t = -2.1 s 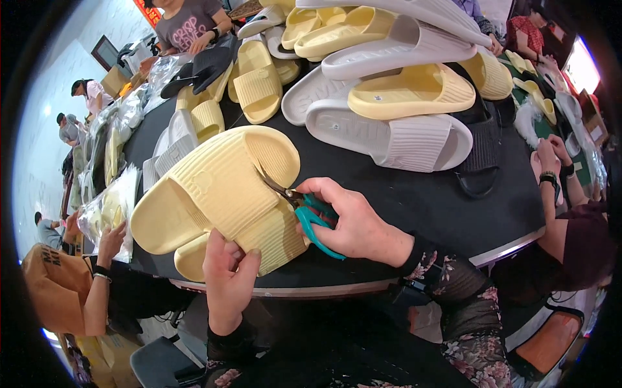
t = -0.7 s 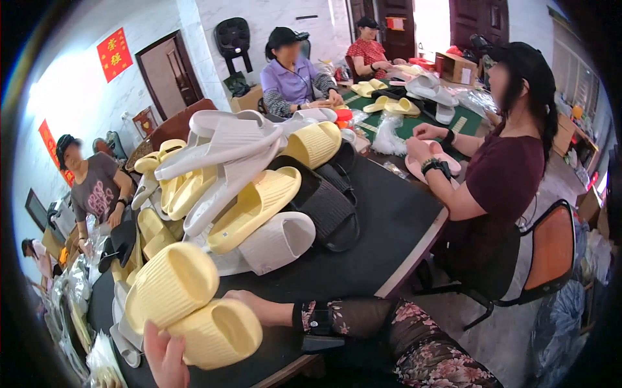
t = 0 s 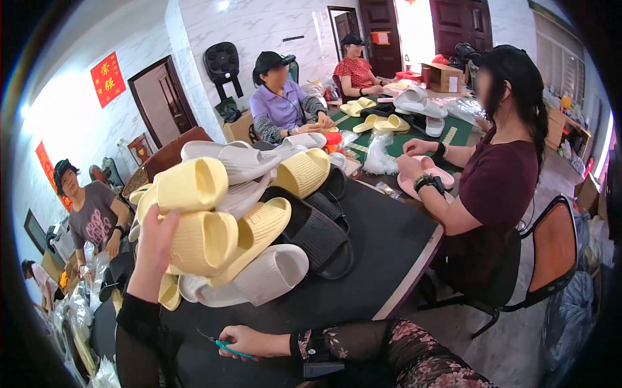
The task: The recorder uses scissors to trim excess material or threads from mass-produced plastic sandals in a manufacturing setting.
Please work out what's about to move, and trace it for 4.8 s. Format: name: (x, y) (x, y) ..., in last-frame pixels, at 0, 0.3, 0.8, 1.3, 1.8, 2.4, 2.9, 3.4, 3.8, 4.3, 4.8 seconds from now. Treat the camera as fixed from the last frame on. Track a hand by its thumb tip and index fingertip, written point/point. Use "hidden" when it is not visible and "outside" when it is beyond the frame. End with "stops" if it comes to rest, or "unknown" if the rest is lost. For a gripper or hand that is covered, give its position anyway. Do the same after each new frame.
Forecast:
pair of yellow sandals: (190, 213) (189, 169) (188, 162) (185, 172) (183, 168) (180, 163) (177, 168) (175, 196) stops
pair of light grey sandals: (125, 347) (125, 347) (125, 347) (125, 347) (125, 347) (125, 347) (125, 347) (125, 347) (125, 347) (137, 353) (157, 365)
left hand: (175, 211)/(175, 204) (176, 163)/(170, 161) (186, 166)/(169, 162) (202, 203)/(180, 174) unknown
right hand: (220, 351)/(221, 345) (221, 350)/(221, 344) (220, 349)/(223, 344) (220, 352)/(221, 347) (224, 354)/(223, 347) (227, 356)/(228, 351) (223, 354)/(225, 348) (224, 355)/(226, 347) (230, 349)/(230, 337) (231, 349)/(233, 340) (227, 346)/(227, 336)

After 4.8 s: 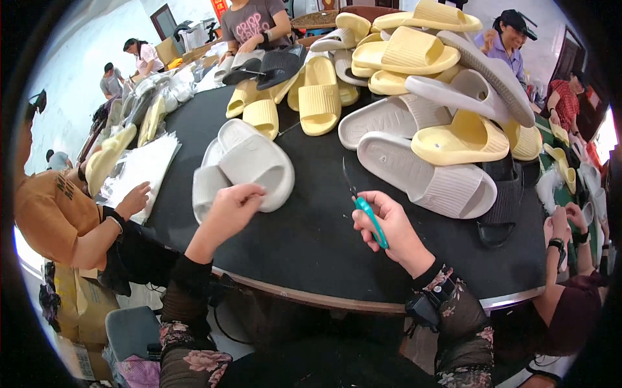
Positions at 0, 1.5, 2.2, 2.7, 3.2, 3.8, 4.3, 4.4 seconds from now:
teal-handled scissors: (362, 205) (333, 240) (333, 239) (332, 243) (337, 232) (341, 231) (345, 226) (345, 225)
pair of light grey sandals: (241, 175) (273, 205) stops
thin plastic thread: hidden (286, 224) (280, 219) (287, 222) (222, 240) (163, 271) hidden hidden
left hand: (258, 196)/(261, 192) (278, 225)/(278, 220) (269, 215)/(268, 211) (278, 221)/(278, 216) (199, 225)/(204, 219) (156, 275)/(157, 270) (198, 288)/(200, 286) (199, 289)/(201, 286)
right hand: (354, 213)/(354, 202) (340, 251)/(339, 226) (342, 251)/(339, 226) (338, 253)/(336, 231) (342, 244)/(339, 219) (344, 243)/(342, 217) (350, 236)/(343, 212) (349, 237)/(342, 212)

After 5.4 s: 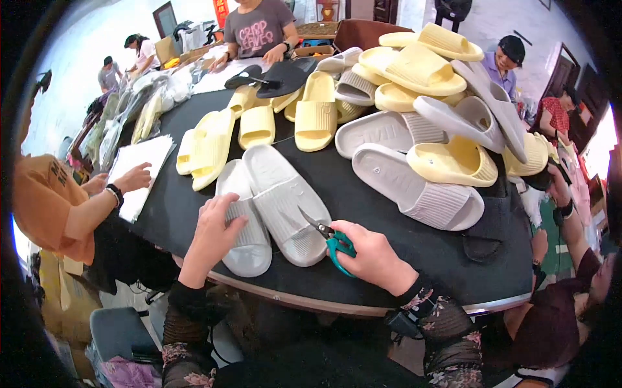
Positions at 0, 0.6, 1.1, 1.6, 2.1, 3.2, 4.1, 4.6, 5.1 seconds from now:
teal-handled scissors: (332, 238) (336, 228) (340, 223) (336, 227) (326, 240) (333, 229) (342, 219) (347, 214) (351, 203)
pair of light grey sandals: (266, 211) (274, 221) (274, 230) (242, 196) (249, 198) (265, 203) (271, 200) (273, 201) (260, 204)
left hand: (239, 217)/(231, 195) (269, 220)/(276, 211) (273, 233)/(281, 228) (241, 217)/(236, 187) (248, 225)/(234, 189) (267, 241)/(260, 206) (276, 253)/(277, 227) (277, 256)/(278, 235) (245, 237)/(246, 209)
right hand: (338, 249)/(336, 222) (339, 242)/(339, 217) (339, 236)/(345, 210) (330, 246)/(337, 215) (327, 257)/(328, 230) (333, 246)/(337, 217) (340, 236)/(347, 208) (341, 231)/(351, 205) (345, 209)/(353, 195)

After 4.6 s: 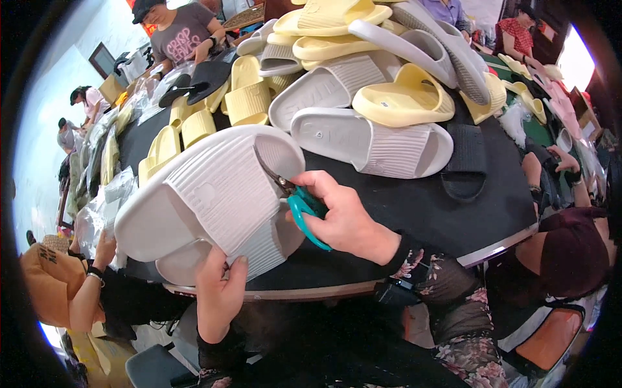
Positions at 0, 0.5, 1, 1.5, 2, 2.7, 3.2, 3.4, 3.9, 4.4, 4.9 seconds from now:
teal-handled scissors: (294, 194) (299, 180) (303, 177) (295, 183) (287, 188) (284, 206) (280, 203) (272, 207) (281, 204) (290, 201) (299, 199)
pair of light grey sandals: (222, 204) (213, 210) (225, 207) (301, 151) (388, 81) (389, 57) (402, 58) (418, 59) (457, 122) (459, 150) (459, 150)
left hand: (240, 258)/(235, 237) (208, 248)/(201, 220) (207, 234)/(201, 223) (241, 190)/(242, 143) (397, 116)/(393, 89) (403, 66)/(400, 55) (416, 65)/(413, 60) (431, 67)/(430, 64) (474, 132)/(467, 128) (473, 163)/(470, 141) (415, 196)/(417, 191)
right hand: (292, 214)/(295, 184) (294, 189)/(301, 171) (296, 181)/(303, 167) (294, 181)/(287, 171) (282, 196)/(289, 180) (278, 209)/(285, 195) (275, 202)/(281, 193) (269, 209)/(276, 201) (285, 215)/(275, 191) (283, 202)/(272, 190) (291, 203)/(291, 189)

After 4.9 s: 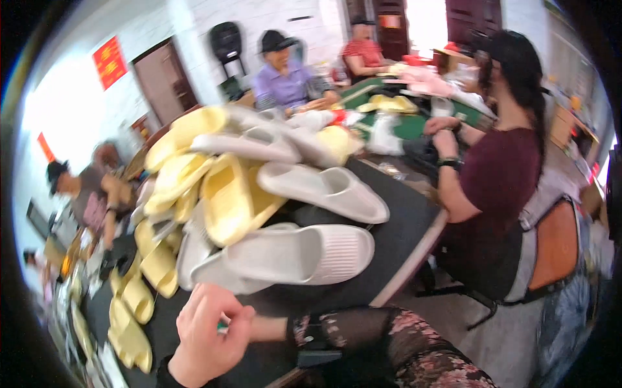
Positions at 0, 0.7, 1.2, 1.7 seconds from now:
right hand: (217, 332)/(214, 321) (227, 339)/(226, 325) stops

